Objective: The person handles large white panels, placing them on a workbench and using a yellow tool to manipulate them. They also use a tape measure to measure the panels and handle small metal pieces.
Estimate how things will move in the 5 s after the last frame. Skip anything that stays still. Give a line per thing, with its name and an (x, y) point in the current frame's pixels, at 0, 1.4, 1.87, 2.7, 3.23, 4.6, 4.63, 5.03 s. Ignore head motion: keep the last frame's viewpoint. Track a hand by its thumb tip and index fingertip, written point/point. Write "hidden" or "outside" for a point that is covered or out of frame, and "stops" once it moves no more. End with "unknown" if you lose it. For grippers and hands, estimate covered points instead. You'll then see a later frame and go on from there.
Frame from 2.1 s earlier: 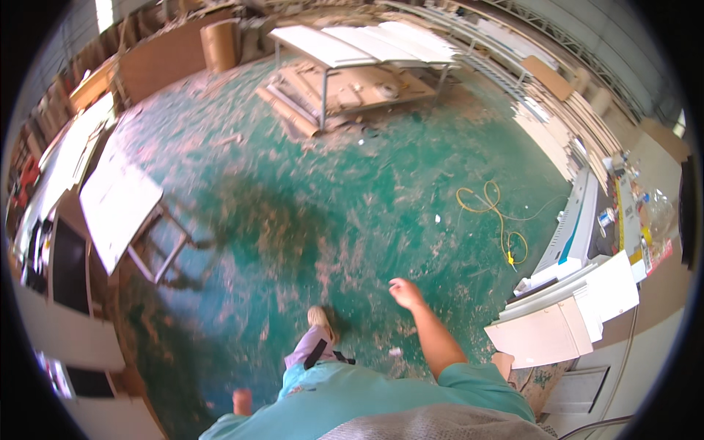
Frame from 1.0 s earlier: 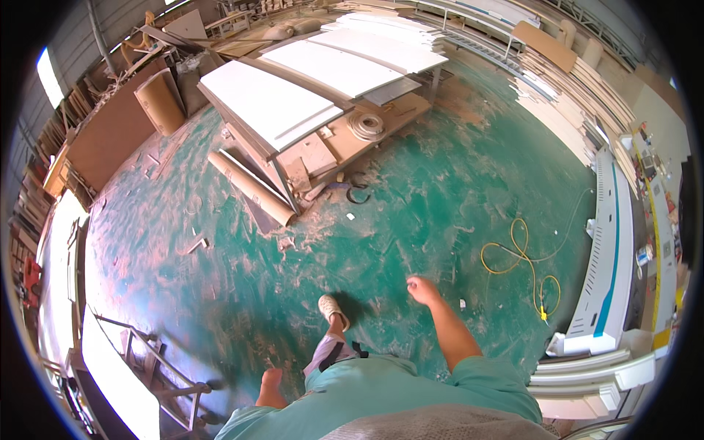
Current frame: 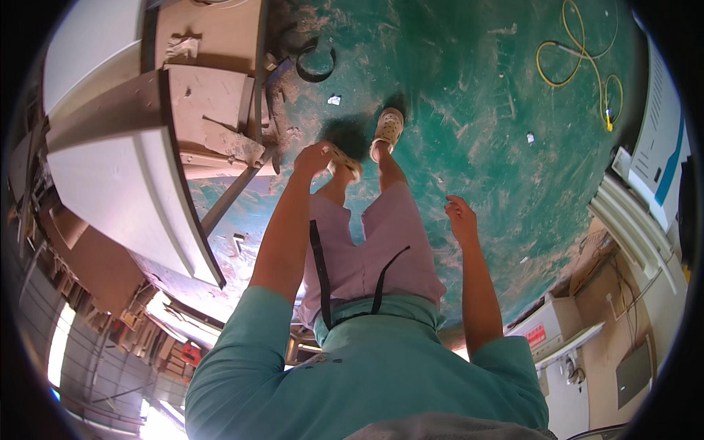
small white paper label: (334, 100) (344, 135) (356, 177) (413, 276) (485, 357) (530, 378) (530, 379) (531, 384)
left hand: (329, 149)/(325, 144) (341, 139)/(338, 140) (356, 188)/(352, 187) (401, 271)/(407, 257) (481, 355)/(484, 350) (538, 376)/(533, 374) (538, 376)/(534, 374) (533, 385)/(532, 385)
right hand: (450, 208)/(450, 200) (409, 230)/(409, 227) (353, 183)/(360, 165) (419, 293)/(437, 286) (481, 368)/(498, 369) (527, 381)/(527, 380) (527, 382)/(527, 381) (529, 388)/(528, 386)

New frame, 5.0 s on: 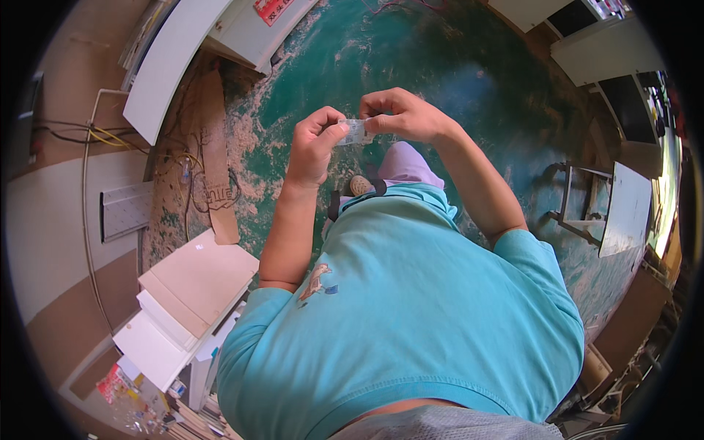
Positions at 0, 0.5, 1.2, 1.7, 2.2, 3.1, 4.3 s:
small white paper label: (352, 132) outside outside stops
left hand: (343, 127)/(346, 127) outside outside outside outside outside outside
right hand: (370, 129)/(373, 128) outside outside outside outside outside outside

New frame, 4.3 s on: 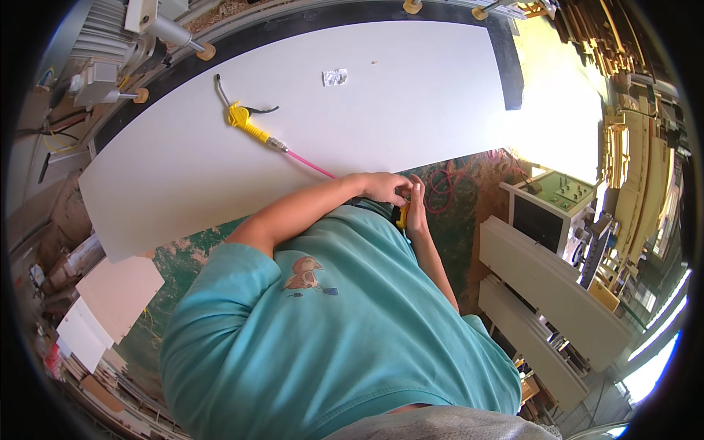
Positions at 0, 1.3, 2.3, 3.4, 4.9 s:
yellow tape measure: (403, 213) (433, 193) (421, 186) (420, 185) (474, 183)
left hand: (405, 204)/(408, 197) (313, 115)/(309, 86) (311, 113)/(308, 81) unknown
right hand: (420, 183)/(412, 175) (438, 168)/(435, 175) (430, 162)/(427, 160) (429, 160)/(425, 157) (453, 172)/(454, 167)

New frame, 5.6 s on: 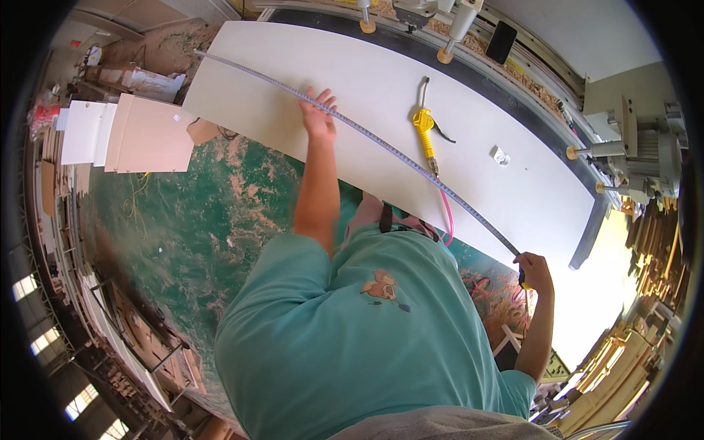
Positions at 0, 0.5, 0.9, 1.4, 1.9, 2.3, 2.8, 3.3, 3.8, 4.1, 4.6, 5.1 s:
yellow tape measure: (526, 277) (525, 232) (533, 225) (559, 204) (579, 206) (582, 209) (580, 209) (578, 207) (577, 238) (523, 249) (533, 200) (541, 88)
yellow air blow gun with pink hose: (424, 124) (424, 124) (424, 124) (424, 124) (411, 147) (413, 147) (416, 149) (417, 151) (369, 157) (349, 162) (399, 161) (442, 155)
left hand: (304, 98)/(314, 89) (403, 122)/(392, 107) (401, 123)/(393, 106) (405, 126)/(393, 109) (403, 162)/(392, 144) (410, 163)/(391, 144) (414, 164)/(393, 147) (415, 165)/(396, 147) (372, 163)/(359, 158) (355, 162)/(348, 156) (402, 174)/(399, 162) (440, 176)/(442, 165)
right hand: (521, 258)/(517, 264) (518, 207)/(517, 218) (526, 201)/(525, 212) (556, 177)/(555, 185) (579, 196)/(578, 197) (586, 202)/(585, 204) (587, 202)/(588, 204) (587, 203)/(586, 203) (574, 240)/(574, 230) (524, 254)/(538, 214) (535, 201)/(528, 165) (512, 155)/(528, 133)

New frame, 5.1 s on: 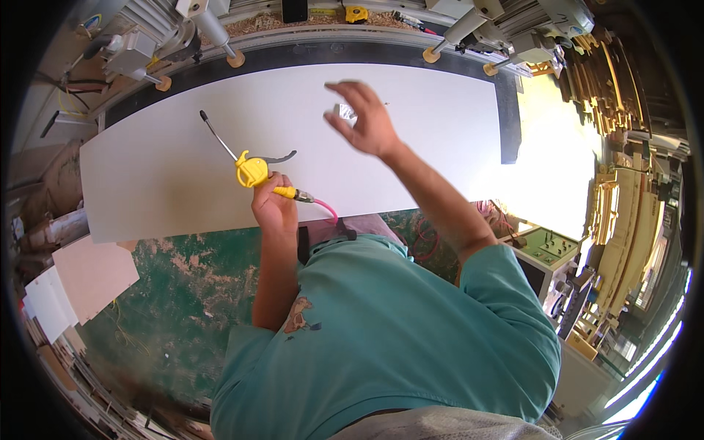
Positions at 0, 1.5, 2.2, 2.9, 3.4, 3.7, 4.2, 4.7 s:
small white paper label: (345, 111) (283, 63) hidden hidden hidden hidden hidden hidden
yellow air blow gun with pink hose: (253, 172) (432, 223) (421, 226) (514, 242) (542, 190) (531, 130) (478, 130) (496, 126)
large white panel: (308, 145) (308, 145) (308, 145) (308, 145) (308, 145) (314, 148) (323, 167) (370, 146)
left hand: (277, 182)/(273, 172) (276, 72)/(273, 71) (193, 69)/(163, 56) (397, 142)/(398, 125) (403, 143)/(396, 131) (434, 188)/(420, 194) (481, 211)/(468, 216) (579, 175)/(577, 172)
right hand: (331, 114)/(336, 79) (435, 234)/(431, 223) (423, 240)/(418, 232) (516, 260)/(516, 252) (549, 197)/(547, 184) (541, 137)/(537, 124) (488, 124)/(483, 116) (505, 134)/(496, 126)

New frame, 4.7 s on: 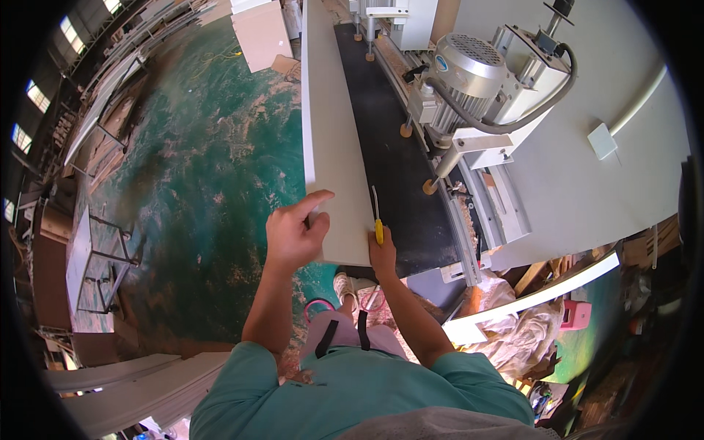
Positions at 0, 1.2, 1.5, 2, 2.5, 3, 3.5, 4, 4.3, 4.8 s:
yellow air blow gun with pink hose: (380, 231) (397, 252) (397, 252) (398, 252) (403, 291) (409, 334) (367, 321) (364, 301) (323, 275) (266, 285)
large white panel: (333, 137) (315, 168) (364, 117) (323, 178) (334, 182) (372, 115) (388, 118) (403, 143) (406, 147) (328, 149)
left hand: (322, 219)/(323, 196) (393, 243)/(410, 243) (393, 242)/(410, 242) (399, 246)/(384, 231) (392, 246)/(376, 238) (401, 177)/(399, 167) (406, 147)/(411, 129) (372, 55)/(378, 50) (355, 27)/(359, 25) (290, 43)/(293, 36)
right hand: (371, 233)/(378, 226) (383, 262)/(390, 246) (385, 262)/(392, 246) (384, 261)/(390, 247) (383, 265)/(390, 249) (397, 329)/(403, 324) (355, 315)/(360, 318) (346, 282)/(352, 282) (319, 267)/(319, 271) (271, 278)/(298, 288)

